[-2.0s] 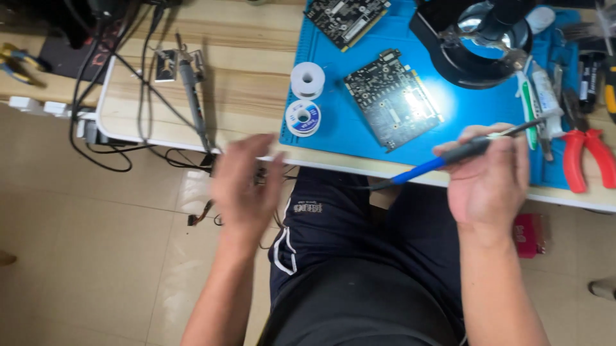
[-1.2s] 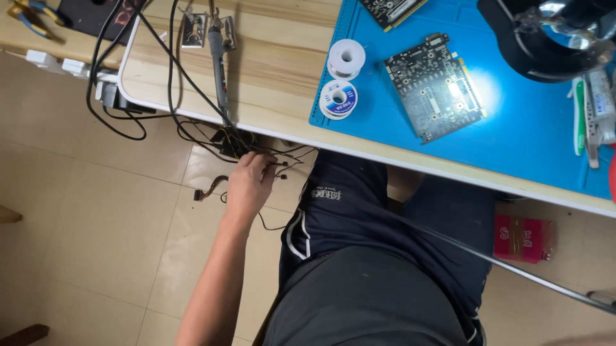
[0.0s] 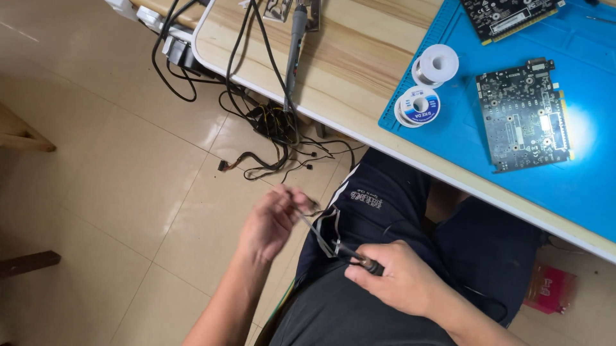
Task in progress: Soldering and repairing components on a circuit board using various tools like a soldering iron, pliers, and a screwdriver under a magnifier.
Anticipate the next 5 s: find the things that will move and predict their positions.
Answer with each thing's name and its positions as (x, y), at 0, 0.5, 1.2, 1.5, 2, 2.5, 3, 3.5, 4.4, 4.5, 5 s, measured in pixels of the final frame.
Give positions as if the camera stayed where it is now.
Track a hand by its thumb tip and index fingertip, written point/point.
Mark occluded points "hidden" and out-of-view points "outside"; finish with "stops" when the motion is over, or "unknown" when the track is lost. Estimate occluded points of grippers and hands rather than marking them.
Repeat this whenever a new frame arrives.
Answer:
blue-handled soldering iron: (371, 265) (362, 251) (425, 235) (403, 235) (408, 228) (375, 141) (390, 129) (407, 150) (388, 156) (390, 156) (377, 156)
gray-handled soldering iron: (296, 38) (296, 38) (296, 38) (296, 38) (296, 38) (296, 38) (296, 38) (296, 38) (297, 31) (300, 25) (264, 5)
left hand: (286, 193)/(291, 191) (202, 113)/(200, 104) (185, 82)/(196, 82) (194, 71)/(203, 72) (201, 67)/(210, 73) (348, 213)/(350, 186) (374, 188)/(364, 174) (299, 108)/(277, 100) (298, 69)/(288, 42) (292, 55)/(288, 30) (255, 38)/(256, 15)
right hand: (349, 271)/(370, 281) (340, 259)/(329, 232) (398, 239)/(394, 215) (377, 237)/(378, 210) (408, 220)/(404, 193) (371, 134)/(395, 102) (381, 149)/(374, 129) (399, 165)/(393, 148) (381, 173)/(373, 158) (383, 172)/(375, 159) (370, 171)/(363, 159)

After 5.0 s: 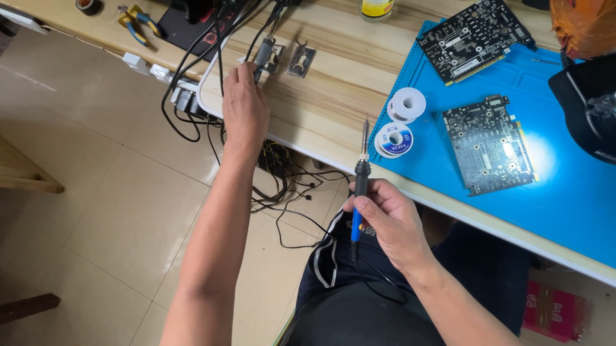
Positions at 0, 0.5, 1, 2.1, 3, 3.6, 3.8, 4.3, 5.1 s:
blue-handled soldering iron: (361, 185) (304, 93) (287, 70) (326, 136) (294, 97) (292, 56) (291, 55) (296, 63) (300, 45)
gray-handled soldering iron: (260, 62) (285, 35) stops
left hand: (253, 87)/(253, 69) (273, 98)/(279, 94) (280, 104)/(270, 89) (330, 128)/(338, 135) (309, 107)/(301, 89) (293, 62)/(289, 51) (292, 64)/(288, 52) (301, 73)/(288, 54) (284, 70)/(285, 71)
right hand: (355, 198)/(349, 187) (293, 105)/(299, 108) (283, 81)/(290, 79) (341, 119)/(332, 114) (348, 125)/(337, 114) (430, 244)/(417, 233) (460, 255)/(448, 240) (562, 196)/(556, 183) (538, 188)/(535, 180)

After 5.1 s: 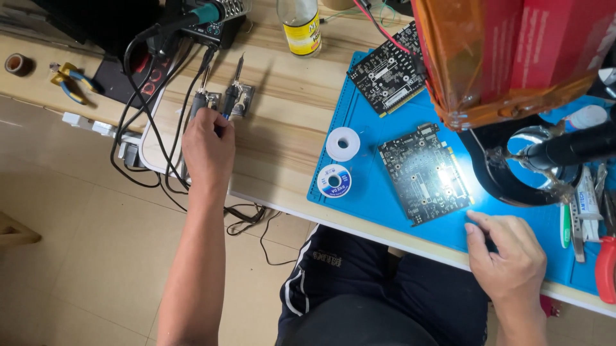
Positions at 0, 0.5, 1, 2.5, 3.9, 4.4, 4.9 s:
blue-handled soldering iron: (229, 102) (234, 97) (245, 104) stops
dark graphics card circuit board: (424, 175) (424, 175) (424, 175) (430, 185) stops
left hand: (221, 124)/(220, 126) (231, 123)/(228, 123) (255, 135)/(249, 129) (437, 231)/(412, 146) (441, 226)/(411, 149) (439, 224)/(407, 149) (439, 225)/(413, 149)
right hand: (473, 221)/(470, 213) (472, 219)/(469, 211) (476, 219)/(476, 208) (461, 214)/(485, 225) (465, 214)/(478, 200) (466, 213)/(479, 201) (465, 213)/(479, 208)

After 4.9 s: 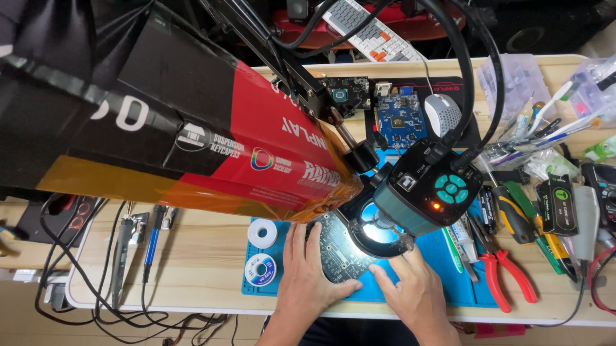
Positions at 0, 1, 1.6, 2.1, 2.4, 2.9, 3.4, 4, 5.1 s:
right hand: (374, 268)/(383, 259) (374, 268)/(384, 258) (374, 269)/(385, 261) (374, 269)/(381, 247) (374, 269)/(388, 266) (375, 269)/(386, 259) (376, 269)/(388, 266) stops

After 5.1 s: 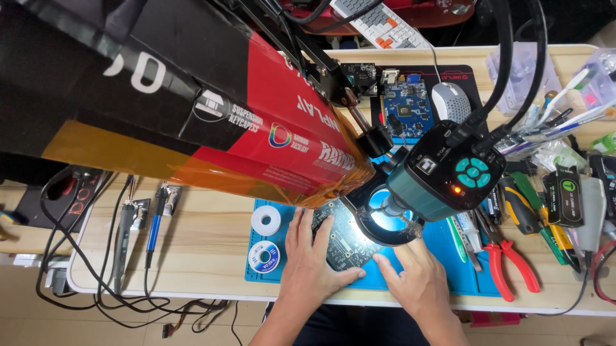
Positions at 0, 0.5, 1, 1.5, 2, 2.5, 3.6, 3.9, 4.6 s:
left hand: (362, 273)/(329, 218) (362, 275)/(329, 219) (362, 279)/(329, 223) (361, 277)/(328, 222) (358, 275)/(331, 221) (352, 259)/(325, 220) (353, 255)/(328, 218) stops
right hand: (379, 258)/(392, 255) (379, 258)/(385, 239) (375, 257)/(384, 244) (378, 258)/(385, 246) (380, 255)/(390, 248) (382, 256)/(387, 240) (381, 255)/(391, 248) (381, 255)/(390, 248) (382, 255)/(389, 242)

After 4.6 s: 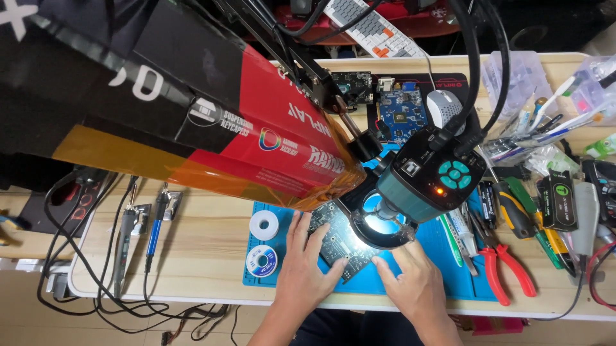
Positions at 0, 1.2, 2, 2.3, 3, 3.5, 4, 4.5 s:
left hand: (344, 259)/(327, 225) (344, 259)/(327, 225) (346, 262)/(329, 227) (355, 272)/(332, 228) (357, 277)/(337, 229) (357, 277)/(338, 229) (355, 277)/(336, 231) (224, 271)/(223, 264)

